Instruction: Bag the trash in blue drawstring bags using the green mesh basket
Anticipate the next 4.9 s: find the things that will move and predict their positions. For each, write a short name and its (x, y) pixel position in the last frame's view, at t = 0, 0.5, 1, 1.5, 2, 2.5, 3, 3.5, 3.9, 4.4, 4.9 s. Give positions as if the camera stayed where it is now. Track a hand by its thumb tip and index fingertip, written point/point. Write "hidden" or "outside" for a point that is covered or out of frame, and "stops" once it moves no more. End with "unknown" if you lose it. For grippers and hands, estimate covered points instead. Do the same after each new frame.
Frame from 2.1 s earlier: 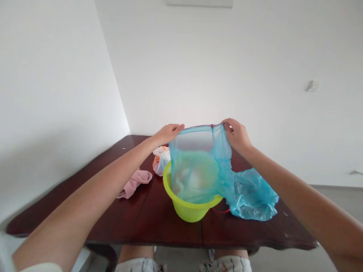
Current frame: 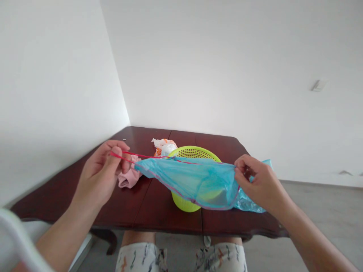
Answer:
blue drawstring bag with trash: (193, 181) (189, 165) (196, 195) (205, 175) (211, 163) (205, 168) (204, 174) (215, 215) (199, 194) (200, 182) (216, 192)
left hand: (122, 147)/(128, 152) (86, 110)/(137, 116) (163, 162)/(187, 141) (143, 123)/(172, 124) (159, 127)/(166, 98) (167, 134)/(158, 100) (185, 112)/(190, 107) unknown
right hand: (233, 171)/(241, 176) (242, 159)/(241, 160) (238, 198)/(238, 199) (272, 174)/(278, 191) (285, 155)/(320, 121) (273, 160)/(317, 119) (270, 124)/(264, 105) (243, 170)/(234, 182) (223, 143)/(221, 161) (238, 161)/(235, 176) (244, 183)/(233, 158)

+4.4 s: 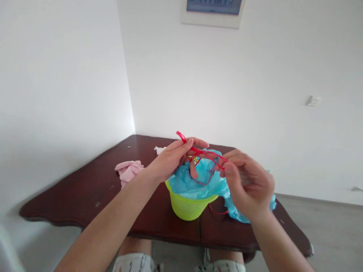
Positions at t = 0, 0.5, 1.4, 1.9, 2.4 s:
blue drawstring bag with trash: (194, 180) (205, 186) (210, 200) (200, 181) (194, 175)
left hand: (197, 138)/(205, 147) (206, 163)/(205, 171) (207, 204)/(236, 169) (191, 181)/(196, 173) (187, 183)/(201, 169)
right hand: (223, 162)/(221, 174) (226, 178)/(219, 160) (213, 157)/(209, 161) (221, 144)/(222, 155) (188, 178)/(189, 177)

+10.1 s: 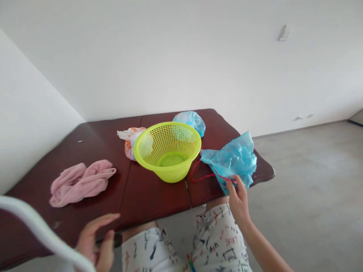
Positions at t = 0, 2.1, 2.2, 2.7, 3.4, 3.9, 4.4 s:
empty blue drawstring bag: (234, 161) outside (181, 265) (174, 244) (180, 242) (184, 221) (184, 232)
left hand: (116, 226)/(117, 214) (179, 248)/(181, 230) (182, 240)/(181, 226) (192, 231)/(185, 226) (170, 223)/(175, 210) (130, 223)/(144, 212) (128, 216)/(141, 219)

